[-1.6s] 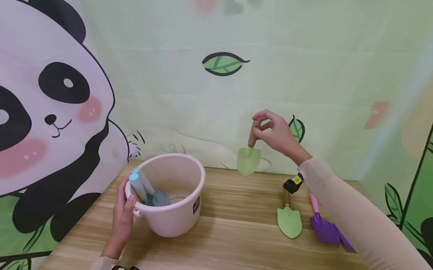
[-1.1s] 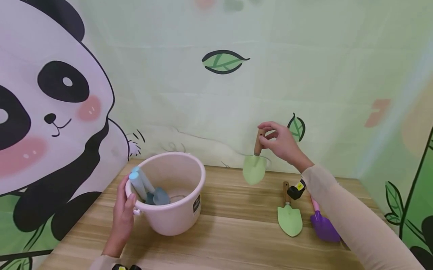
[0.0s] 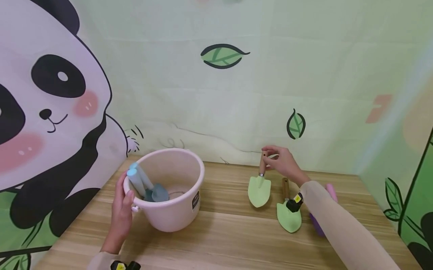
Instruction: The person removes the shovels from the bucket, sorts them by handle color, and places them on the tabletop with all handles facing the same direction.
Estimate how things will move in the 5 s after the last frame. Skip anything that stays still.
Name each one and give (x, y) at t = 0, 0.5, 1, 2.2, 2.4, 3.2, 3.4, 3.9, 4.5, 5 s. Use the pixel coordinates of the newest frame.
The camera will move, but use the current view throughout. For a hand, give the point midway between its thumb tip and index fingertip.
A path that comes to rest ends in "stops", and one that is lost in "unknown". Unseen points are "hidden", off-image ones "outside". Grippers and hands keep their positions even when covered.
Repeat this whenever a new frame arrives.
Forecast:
green shovel with wooden handle: (261, 178) (263, 186) (267, 191) (269, 201) (269, 201) (269, 202) (269, 203) (265, 207) stops
right hand: (256, 152) (259, 158) (259, 164) (259, 174) (258, 175) (258, 175) (258, 175) (259, 172) (254, 162) (245, 149)

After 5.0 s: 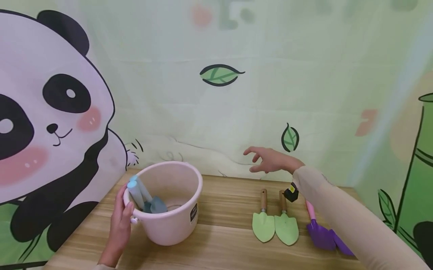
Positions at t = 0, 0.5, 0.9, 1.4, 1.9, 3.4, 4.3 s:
right hand: (242, 161) (229, 152) (218, 147) (201, 149) (178, 156) (138, 181) (139, 180)

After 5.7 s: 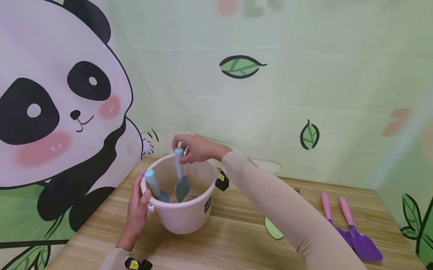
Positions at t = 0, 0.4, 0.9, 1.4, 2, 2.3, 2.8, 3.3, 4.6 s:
light blue shovel: (181, 176) (185, 170) (192, 156) (205, 145) (226, 136) (235, 136) (242, 147) (250, 164) (251, 195)
right hand: (178, 155) (183, 147) (190, 132) (203, 122) (224, 110) (232, 112) (239, 122) (248, 138) (250, 167)

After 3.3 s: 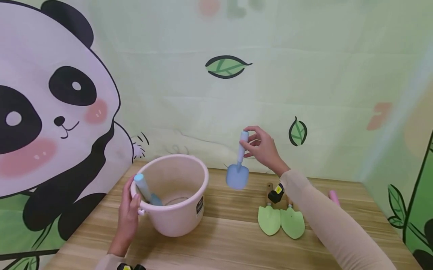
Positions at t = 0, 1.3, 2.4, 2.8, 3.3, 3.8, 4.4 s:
light blue shovel: (239, 163) (245, 193) (244, 202) (244, 200) (245, 200) (237, 209) (237, 209)
right hand: (237, 137) (242, 166) (241, 178) (240, 178) (240, 178) (240, 167) (229, 153)

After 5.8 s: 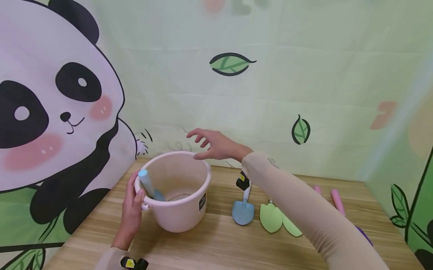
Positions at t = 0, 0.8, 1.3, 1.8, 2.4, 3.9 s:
light blue shovel: (152, 193) (152, 193) (152, 193) (151, 192) (152, 191) (165, 172)
right hand: (191, 146) (162, 159) (148, 171) (146, 176) (145, 175) (161, 147)

